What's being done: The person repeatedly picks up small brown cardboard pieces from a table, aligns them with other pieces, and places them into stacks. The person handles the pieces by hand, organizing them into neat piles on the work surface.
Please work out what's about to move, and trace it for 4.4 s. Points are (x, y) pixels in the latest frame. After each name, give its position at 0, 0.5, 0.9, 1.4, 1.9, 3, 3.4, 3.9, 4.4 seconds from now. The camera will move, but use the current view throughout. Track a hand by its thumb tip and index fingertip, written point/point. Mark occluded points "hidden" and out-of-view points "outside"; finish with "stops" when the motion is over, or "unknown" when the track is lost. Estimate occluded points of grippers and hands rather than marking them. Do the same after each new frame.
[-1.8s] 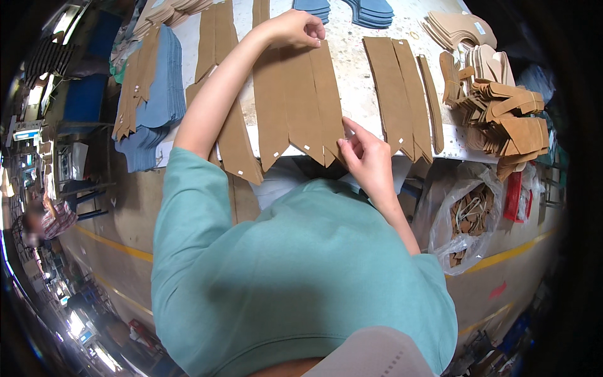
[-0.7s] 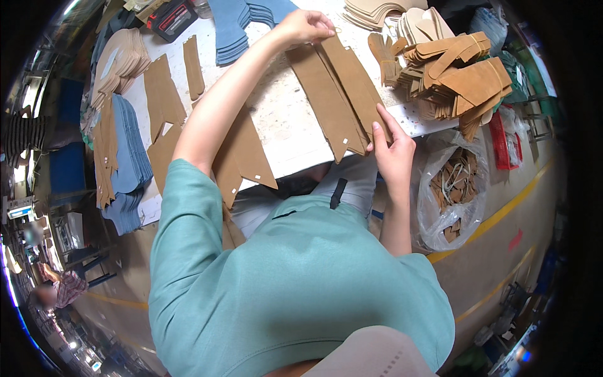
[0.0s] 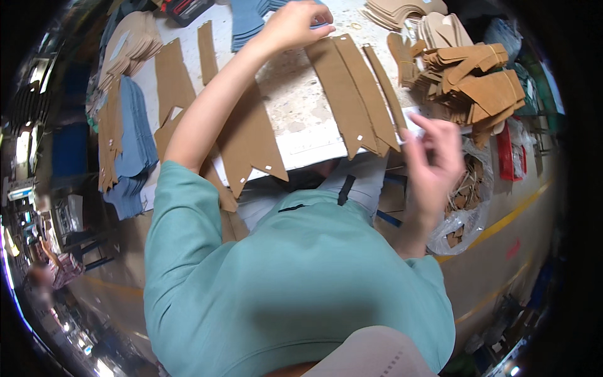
wide brown pointed piece: (259, 130) (259, 130) (261, 124) (238, 98) (203, 84) (231, 133) (226, 139) (316, 78) (339, 93)
wide brown pointed piece: (233, 146) (233, 146) (233, 146) (233, 146) (233, 146) (233, 146) (228, 142) (317, 87) (337, 99)
left hand: (330, 29)/(327, 21) (217, 56)/(215, 54) (251, 77)/(246, 60) (230, 47)/(237, 34) (185, 44)/(195, 27) (217, 82)/(218, 75) (228, 82)/(224, 75) (297, 8)/(298, 4) (319, 40)/(318, 37)
right hand: (405, 138)/(413, 119) (479, 368)/(487, 376) outside (278, 153)/(277, 114) (252, 107)/(254, 76) (252, 161)/(248, 157) (248, 140)/(251, 98) (324, 128)/(329, 98) (360, 138)/(354, 129)

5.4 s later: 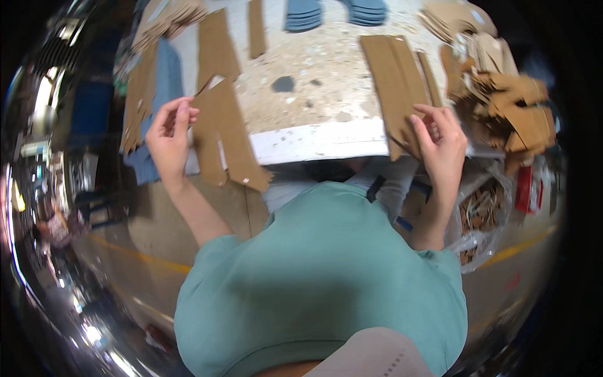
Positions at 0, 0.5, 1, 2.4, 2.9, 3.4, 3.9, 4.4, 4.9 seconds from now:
wide brown pointed piece: (234, 137) (234, 137) (233, 130) (304, 85) (306, 93) (316, 106) (305, 109) stops
wide brown pointed piece: hidden hidden hidden (267, 95) (271, 98) (268, 110) (265, 124) stops
left hand: (185, 103)/(189, 98) (196, 154)/(191, 154) (201, 152)/(196, 151) (279, 127)/(277, 107) (284, 130)/(279, 112) unknown
right hand: (415, 118)/(420, 108) (348, 107)/(350, 102) (253, 180)/(231, 160) (323, 129)/(327, 127) (322, 103)/(335, 67) (337, 125)/(330, 101) (321, 123)/(315, 95) (299, 133)/(295, 115) (300, 132)/(295, 115)

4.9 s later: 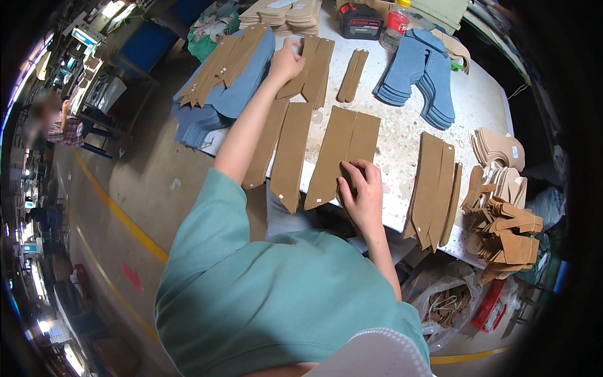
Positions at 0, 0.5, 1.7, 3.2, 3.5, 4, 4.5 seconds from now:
narrow brown pointed piece: (297, 70) (361, 154) (384, 172) (378, 172) stops
narrow brown pointed piece: (318, 71) (318, 71) (314, 77) (399, 171) stops
thin brown strip: (349, 75) (349, 75) (349, 75) (349, 75) (349, 75) (349, 78) (411, 93)
left hand: (306, 60)/(300, 56) (369, 138)/(383, 127) (315, 68)/(313, 63) (352, 56)/(343, 47) (358, 59)/(348, 50) (351, 55)/(345, 49) (396, 70)/(400, 67)
right hand: (342, 181)/(347, 165) (388, 160)/(402, 136) (384, 194)/(391, 168) (390, 212)/(401, 196) (384, 215)/(395, 198) (394, 209)/(405, 194) (410, 179)/(425, 157)

